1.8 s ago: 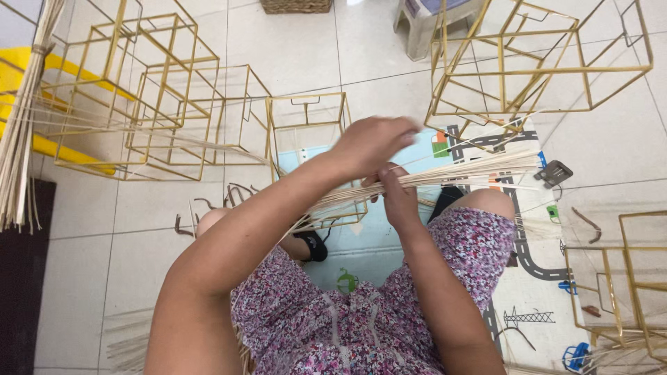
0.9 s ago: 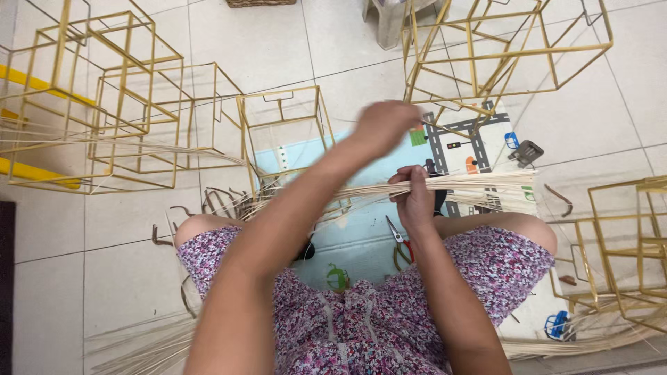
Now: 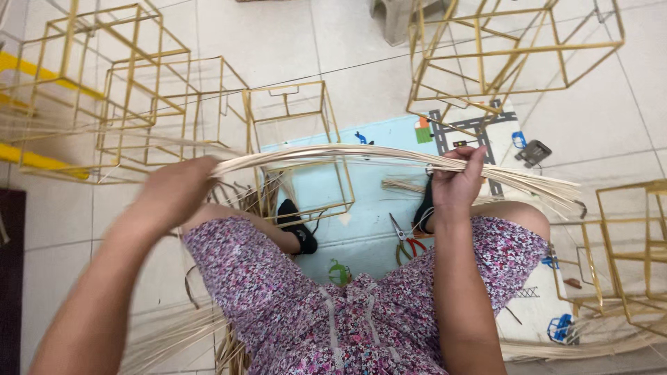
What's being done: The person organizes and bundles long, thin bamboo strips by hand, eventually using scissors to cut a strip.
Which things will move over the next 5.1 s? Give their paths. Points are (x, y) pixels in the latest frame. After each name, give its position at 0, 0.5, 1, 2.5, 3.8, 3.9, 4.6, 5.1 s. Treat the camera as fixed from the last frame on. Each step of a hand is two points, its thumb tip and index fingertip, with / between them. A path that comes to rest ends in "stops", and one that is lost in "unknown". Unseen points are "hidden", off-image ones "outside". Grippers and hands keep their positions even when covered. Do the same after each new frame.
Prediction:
bundle of long thin bamboo strips: (354, 151) (367, 146) (387, 164) (244, 185) (250, 209) (227, 215) (212, 229) (253, 227)
left hand: (215, 182)/(214, 173) (113, 202)/(119, 189) (368, 196)/(357, 133) (224, 217)/(230, 200) (249, 229)/(256, 237) (227, 233)/(235, 240) (215, 242)/(219, 249) (252, 241)/(245, 244)
right hand: (486, 151)/(463, 152) (486, 140)/(463, 142) (493, 145)/(467, 148) (276, 155)/(269, 173) (312, 198)/(306, 194) (325, 196)/(325, 196) (348, 205)/(348, 208) (363, 188)/(361, 191)

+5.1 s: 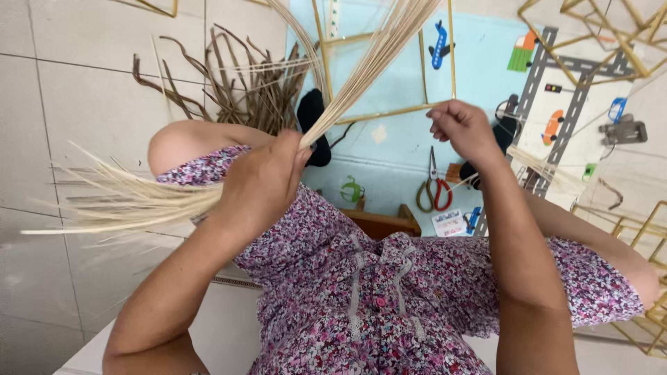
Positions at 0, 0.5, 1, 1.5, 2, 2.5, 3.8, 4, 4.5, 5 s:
bundle of long thin bamboo strips: (313, 134) (403, 122) (319, 102) (269, 111) (304, 97) (297, 92) (268, 95) (280, 90) (347, 100) (398, 125)
short thin bamboo tying strip: hidden hidden hidden hidden hidden hidden (486, 119) (489, 119) (460, 130) (405, 153)
left hand: (308, 155)/(295, 153) (371, 135)/(368, 132) (304, 131)/(286, 116) (253, 136)/(253, 142) (296, 118)/(295, 122) (295, 117)/(282, 126) (268, 107)/(266, 106) (278, 101)/(280, 95) (335, 121)/(341, 110) (390, 143)/(393, 131)
right hand: (437, 116)/(431, 119) (441, 117)/(414, 84) (352, 65)/(359, 82) (294, 70)/(303, 82) (319, 54)/(326, 69) (439, 85)/(436, 81) (484, 130)/(482, 132) (498, 121)/(501, 114) (498, 128)/(490, 120) (411, 167)/(403, 157)

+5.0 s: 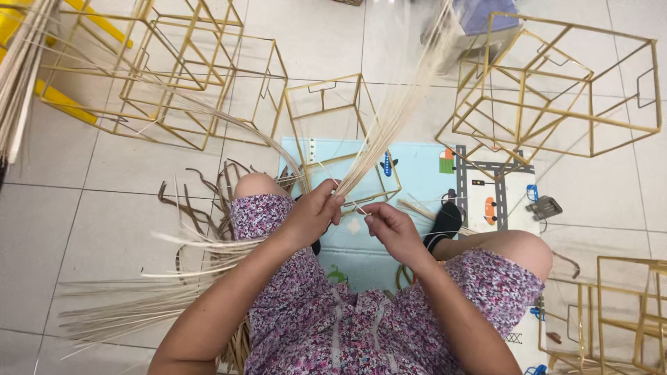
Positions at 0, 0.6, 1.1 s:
bundle of long thin bamboo strips: (346, 185) (356, 221) (362, 218)
left hand: (342, 197)/(345, 191) (345, 236)/(346, 226) (348, 231)/(350, 219)
right hand: (367, 219)/(360, 213) (361, 202)/(360, 201) (363, 200)/(364, 198)

